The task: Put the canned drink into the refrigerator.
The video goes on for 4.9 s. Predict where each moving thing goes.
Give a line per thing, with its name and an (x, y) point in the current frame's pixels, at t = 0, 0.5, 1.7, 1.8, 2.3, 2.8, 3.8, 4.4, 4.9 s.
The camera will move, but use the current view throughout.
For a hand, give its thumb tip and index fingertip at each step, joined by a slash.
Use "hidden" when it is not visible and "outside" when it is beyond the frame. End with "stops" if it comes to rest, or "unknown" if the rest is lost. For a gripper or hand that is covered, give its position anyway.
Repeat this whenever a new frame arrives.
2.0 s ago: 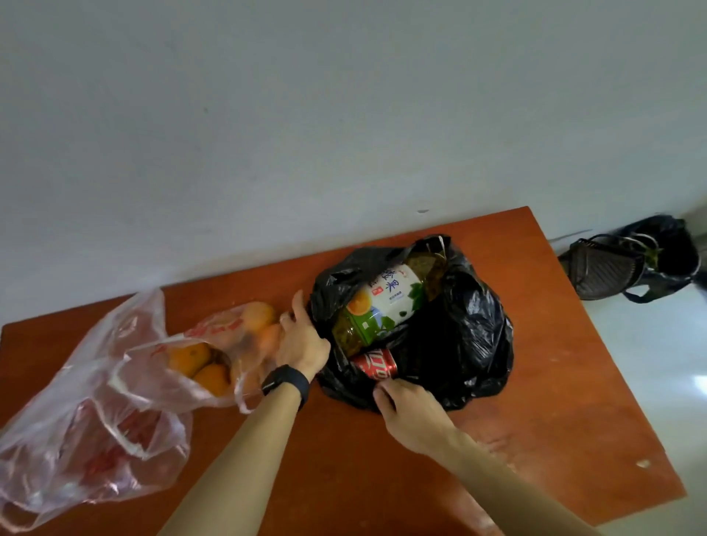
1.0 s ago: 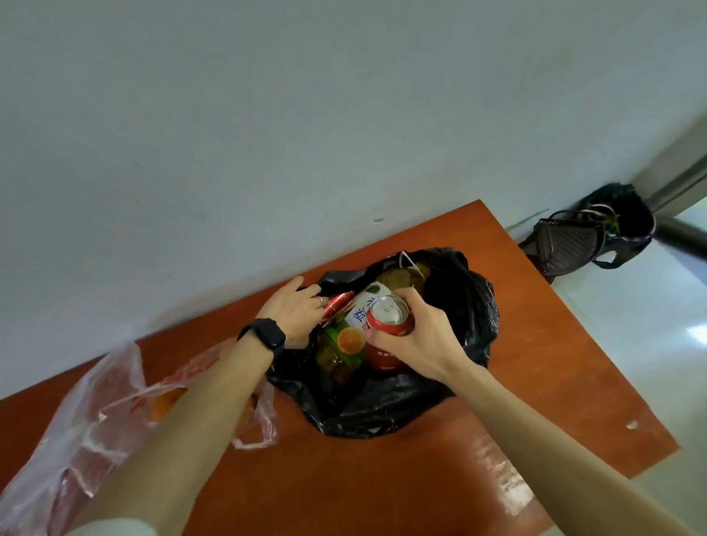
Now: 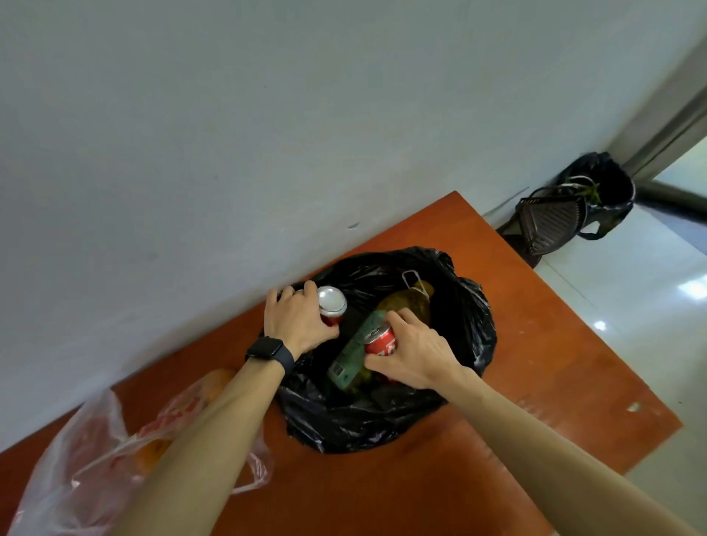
red Coca-Cola can: (387, 347) (498, 354) hidden hidden hidden hidden hidden hidden hidden
red Coca-Cola can: (328, 306) (417, 284) hidden hidden hidden hidden hidden hidden hidden
left hand: (339, 324)/(313, 297) (431, 300)/(372, 253) unknown
right hand: (364, 356)/(381, 325) (496, 310)/(489, 289) unknown

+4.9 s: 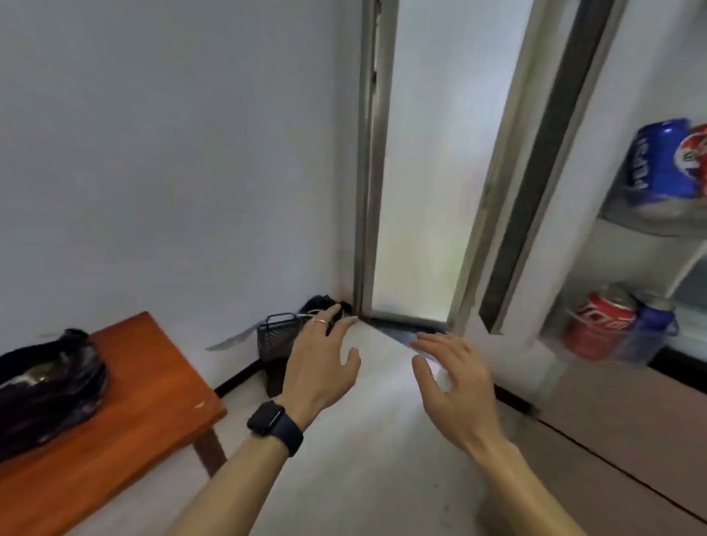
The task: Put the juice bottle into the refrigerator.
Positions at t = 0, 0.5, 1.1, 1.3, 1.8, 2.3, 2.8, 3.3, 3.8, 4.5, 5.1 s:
large orange juice bottle: hidden (16, 384) (16, 384) (16, 384) outside (12, 404) outside outside (38, 308) (308, 521) outside
black plastic bag: (46, 392) (46, 392) (46, 392) (46, 392) (18, 411) (37, 429) (38, 429) (11, 428) outside hidden hidden
left hand: (356, 348)/(353, 313) (79, 494)/(85, 459) outside outside outside outside outside outside (12, 338)/(59, 288) outside/(336, 457) outside
right hand: (416, 358)/(408, 346) (139, 491)/(139, 470) (3, 424)/(7, 412) outside outside/(57, 361) outside/(62, 364) outside outside/(11, 276) (24, 298)/(96, 275) (317, 516)/outside unknown

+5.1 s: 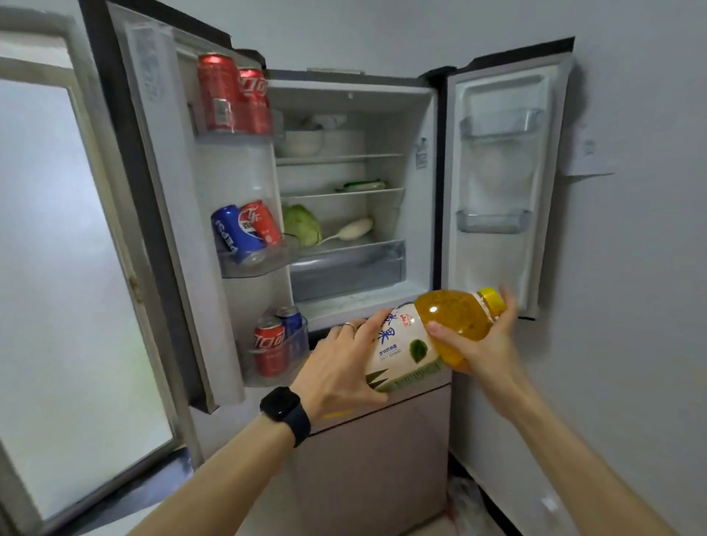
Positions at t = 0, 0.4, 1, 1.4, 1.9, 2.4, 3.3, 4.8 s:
large orange juice bottle: (404, 347) (417, 234) (418, 172) (403, 144) (385, 135) (376, 138) (382, 138) hidden
left hand: (392, 393)/(386, 302) (400, 276)/(405, 217) (384, 205)/(401, 163) (383, 167)/(394, 127) (375, 156)/(365, 141) (363, 154)/(355, 152) (362, 156)/(358, 142) (359, 340)/(341, 316)
right hand: (428, 327)/(489, 281) (436, 240)/(476, 205) (428, 201)/(435, 155) (403, 167)/(419, 134) (390, 145)/(398, 114) (383, 144)/(399, 129) (383, 157)/(396, 138) (405, 327)/(396, 322)

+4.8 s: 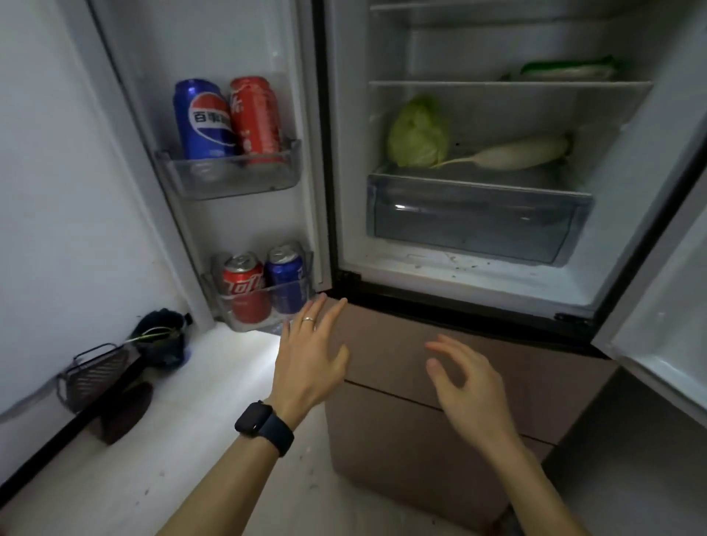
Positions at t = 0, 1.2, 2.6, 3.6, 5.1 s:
clear refrigerator drawer: (475, 221) (454, 219) (479, 256) (471, 268) hidden
refrigerator door with can-filled shelves: (226, 138) (226, 144) (216, 141) (207, 134) hidden
left hand: (346, 341)/(341, 294) (317, 253)/(314, 215) (316, 257)/(309, 210) (315, 264)/(308, 216) unknown
right hand: (431, 363)/(423, 346) (381, 233)/(392, 223) (413, 212)/(410, 216) (396, 228)/(396, 238) outside

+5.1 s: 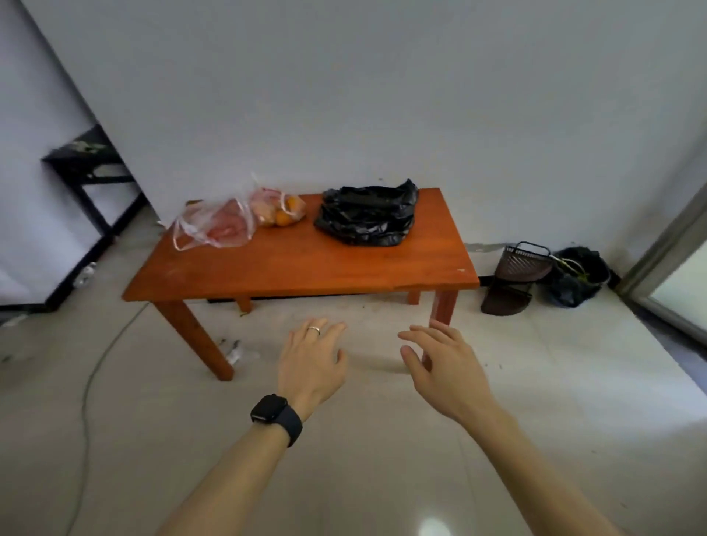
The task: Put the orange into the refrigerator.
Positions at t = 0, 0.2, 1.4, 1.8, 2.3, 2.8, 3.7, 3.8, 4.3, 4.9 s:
clear plastic bag of oranges: (277, 208) (277, 208) (270, 184) (276, 205) (282, 210) (280, 205) (278, 209) (277, 207) stops
orange: hidden hidden (282, 216) (282, 216) (282, 216) (282, 216) (283, 216) (283, 214) (289, 179) (387, 227)
orange: hidden hidden hidden (295, 206) (295, 206) (295, 206) (299, 206) (298, 205) (302, 175) (388, 256)
left hand: (339, 348)/(341, 321) (266, 301)/(267, 276) (258, 175)/(265, 172) (253, 201)/(267, 190) (263, 203)/(268, 190) (270, 196)/(275, 192) (281, 216)/(284, 209) (284, 214)/(284, 207) (292, 182)/(294, 171) (377, 236)/(403, 218)
right hand: (404, 344)/(399, 329) (318, 301)/(319, 287) (266, 177)/(263, 173) (293, 195)/(284, 182) (310, 207)/(300, 186) (301, 204)/(299, 191) (293, 211)/(303, 199) (294, 210)/(301, 200) (294, 182)/(309, 167) (372, 256)/(406, 248)

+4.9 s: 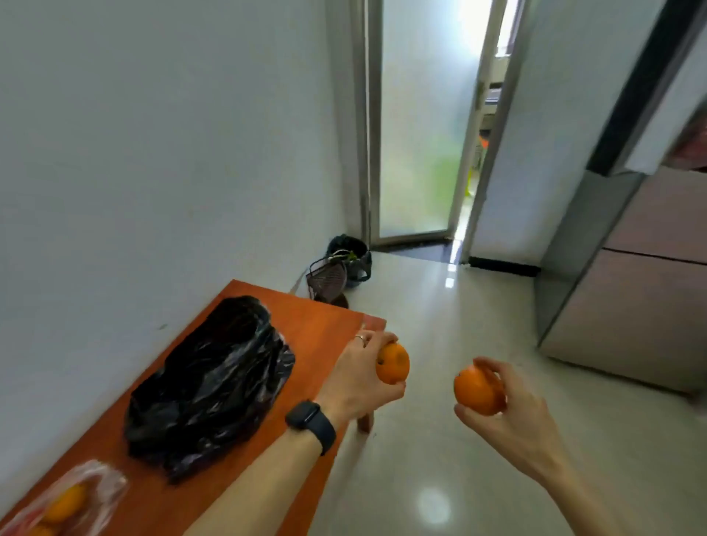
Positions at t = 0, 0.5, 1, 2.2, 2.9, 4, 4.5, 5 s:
orange: (391, 362) outside outside outside outside outside hidden hidden
orange: (478, 389) outside outside outside outside outside hidden hidden
left hand: (405, 384)/(397, 337) outside outside outside outside outside (698, 273)/(676, 261) (560, 492)/(521, 465)
right hand: (452, 410)/(474, 359) outside outside outside outside outside outside (620, 398)/(582, 392)

